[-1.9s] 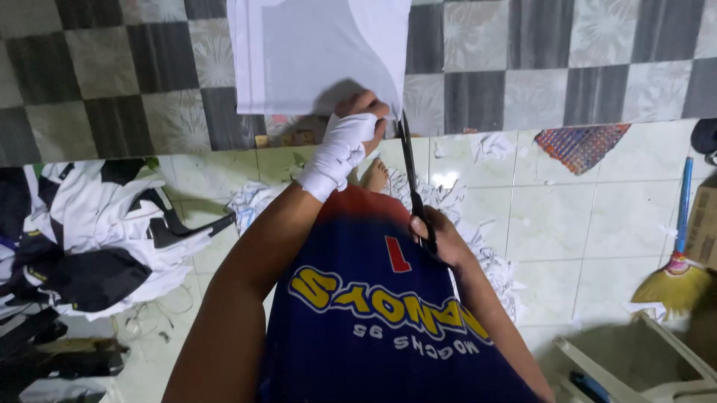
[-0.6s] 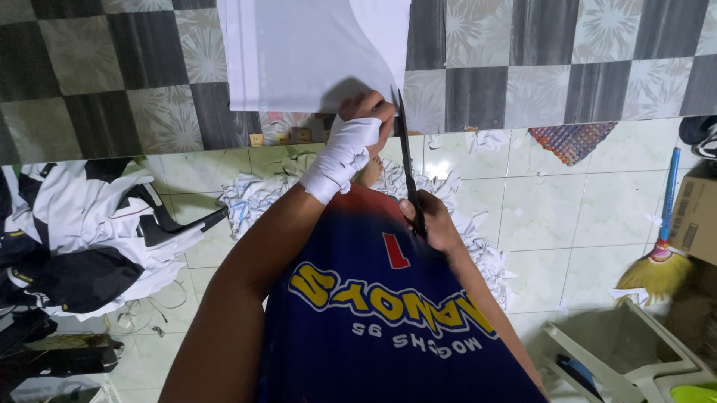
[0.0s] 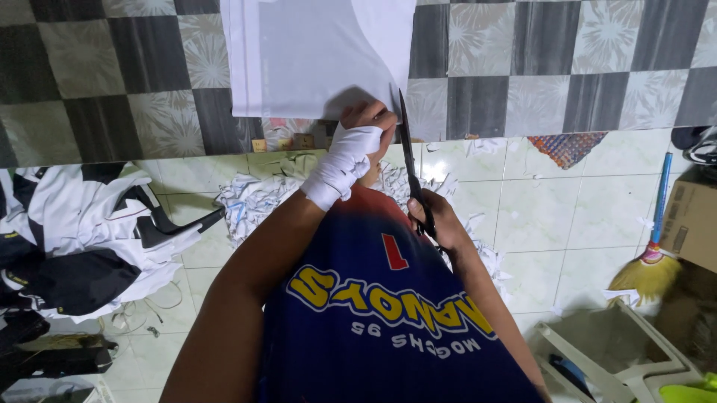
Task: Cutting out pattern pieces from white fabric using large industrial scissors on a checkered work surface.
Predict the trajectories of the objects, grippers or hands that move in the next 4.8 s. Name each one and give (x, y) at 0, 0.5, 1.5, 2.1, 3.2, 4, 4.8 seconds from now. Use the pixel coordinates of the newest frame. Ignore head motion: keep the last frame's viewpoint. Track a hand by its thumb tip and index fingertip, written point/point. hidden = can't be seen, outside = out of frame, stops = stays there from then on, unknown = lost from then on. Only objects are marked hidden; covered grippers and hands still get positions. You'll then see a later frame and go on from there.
large black scissors: (411, 168) (410, 155) (413, 143) (416, 125) (411, 102) (389, 95) (372, 76)
white fabric pattern piece: (317, 58) (316, 55) (318, 55) (318, 51) (317, 61) (315, 51) (311, 45)
left hand: (393, 124)/(389, 127) (393, 125)/(392, 126) (388, 128)/(387, 131) (389, 133)/(390, 131) (393, 130)/(394, 120) (322, 120)/(323, 102) (296, 123)/(294, 108)
right hand: (403, 197)/(407, 212) (401, 186)/(408, 203) (407, 174)/(416, 190) (416, 161)/(433, 173) (411, 136)/(433, 152) (385, 129)/(406, 149) (366, 109)/(381, 135)

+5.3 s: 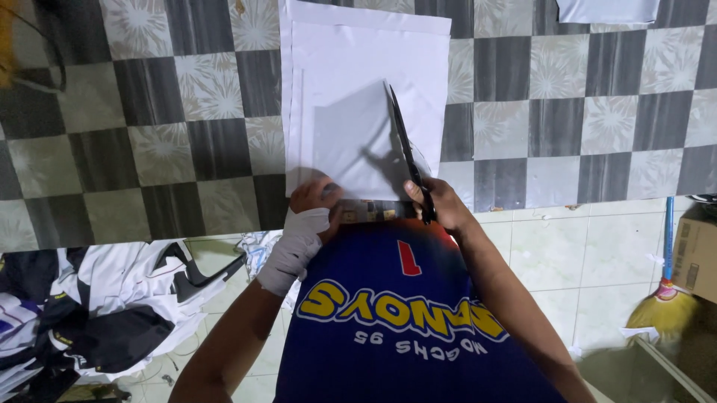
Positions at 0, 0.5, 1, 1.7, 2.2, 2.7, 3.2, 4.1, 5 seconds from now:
large black scissors: (408, 154) (404, 143) (401, 130) (438, 141) (437, 142) (435, 145) (444, 141) (469, 60) (459, 40)
left hand: (341, 203)/(340, 193) (341, 202)/(340, 189) (338, 161)/(333, 151) (297, 28)/(296, 32) (295, 27)/(295, 32) (293, 34)/(292, 21) (383, 147)/(382, 120) (418, 111)/(407, 87) (415, 116)/(408, 89)
right hand: (402, 180)/(414, 200) (398, 170)/(412, 189) (398, 157)/(412, 176) (439, 173)/(445, 191) (433, 175)/(440, 191) (430, 181)/(439, 194) (452, 173)/(466, 188) (507, 70)/(519, 63) (503, 42)/(518, 28)

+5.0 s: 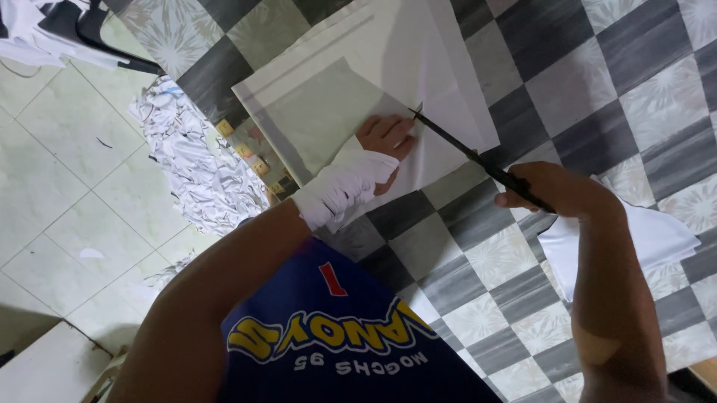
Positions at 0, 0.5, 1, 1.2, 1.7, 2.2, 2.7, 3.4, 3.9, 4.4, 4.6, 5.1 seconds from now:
large black scissors: (479, 160) (480, 151) (470, 145) (467, 144) (459, 145) (446, 141) (438, 136) (422, 126) (419, 126) (413, 126) (405, 130) (386, 135)
white fabric pattern piece: (330, 123) (334, 119) (332, 121) (332, 121) (333, 122) (332, 123) (335, 125) (330, 124) (327, 127) (330, 126) (339, 141) (343, 146)
left hand: (393, 161)/(412, 139) (395, 160)/(411, 140) (394, 163)/(413, 140) (399, 160)/(414, 140) (395, 158)/(413, 139) (407, 155)/(413, 144) (412, 154)/(416, 143) (411, 149)/(412, 140) (402, 154)/(419, 149) (389, 140)/(389, 128) (339, 156)/(340, 120) (336, 156)/(336, 124)
right hand: (496, 201)/(514, 205) (500, 190)/(507, 184) (492, 184)/(505, 184) (489, 184)/(498, 182) (480, 187)/(493, 185) (461, 187)/(482, 184) (452, 180)/(473, 178) (434, 170)/(456, 167) (429, 170)/(455, 168) (424, 170)/(450, 173) (412, 174)/(438, 179) (385, 174)/(413, 188)

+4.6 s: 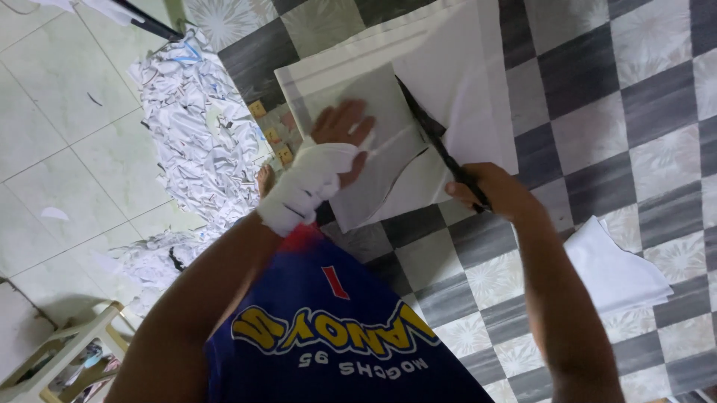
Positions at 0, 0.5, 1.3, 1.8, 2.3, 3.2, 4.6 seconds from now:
large black scissors: (439, 144) (421, 146) (406, 141) (403, 140) (296, 182) (226, 108) (252, 88)
white fabric pattern piece: (367, 143) (370, 149) (366, 148) (359, 137) (366, 127) (349, 128) (344, 121)
white fabric offcut: (457, 78) (457, 78) (457, 78) (457, 78) (463, 91) (358, 30) (362, 14)
left hand: (364, 158)/(372, 123) (360, 157)/(366, 126) (359, 155)/(366, 127) (337, 135)/(347, 114) (270, 71)/(281, 68) (275, 73)/(276, 69) (272, 72)/(268, 63)
right hand: (439, 187)/(462, 197) (412, 183)/(437, 201) (390, 171)/(414, 192) (392, 174)/(404, 203) (229, 201)/(235, 206) (176, 101)/(170, 119) (208, 78)/(191, 101)

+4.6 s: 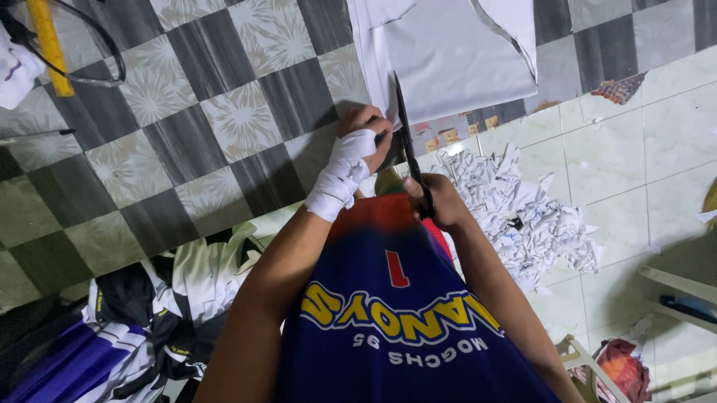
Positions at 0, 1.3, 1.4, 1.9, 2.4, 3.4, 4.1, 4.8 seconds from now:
large black scissors: (408, 148) (401, 99) (399, 96) (408, 80) (611, 44) (651, 31) outside outside
white fabric pattern piece: (457, 58) (453, 54) (454, 52) (458, 54) (458, 54) (457, 49) (445, 70) (453, 61)
white fabric offcut: (375, 28) (372, 11) (369, 9) outside outside hidden hidden hidden
left hand: (391, 134)/(386, 134) (393, 124)/(385, 121) (392, 136)/(384, 128) (362, 129)/(362, 130) (407, 119)/(409, 120) (391, 86)/(384, 61) (368, 95)/(360, 90) (375, 102)/(372, 101)
right hand: (399, 178)/(410, 200) (392, 125)/(402, 154) (393, 122)/(406, 144) (407, 92)/(417, 124) (618, 67)/(600, 68) (617, 85)/(624, 94) (497, 98)/(507, 119) (470, 116)/(468, 115)

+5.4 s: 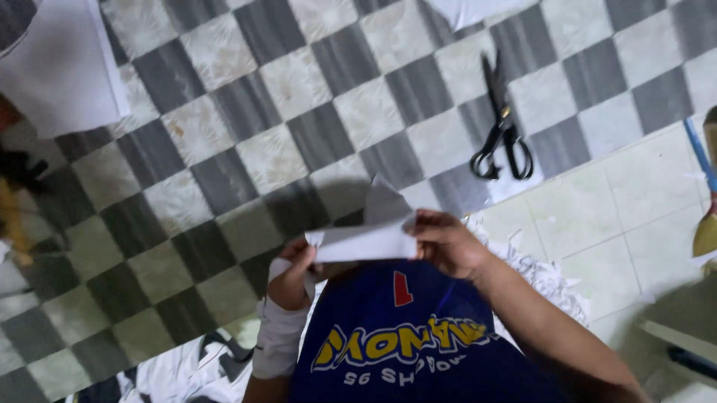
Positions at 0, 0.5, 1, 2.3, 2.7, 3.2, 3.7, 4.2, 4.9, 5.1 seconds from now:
white fabric pattern piece: (367, 229) outside outside outside outside outside outside outside outside outside
left hand: (311, 246)/(313, 241) outside (424, 24)/(417, 21) outside outside outside outside outside outside outside
right hand: (405, 231)/(401, 224) outside outside outside outside outside outside outside outside outside

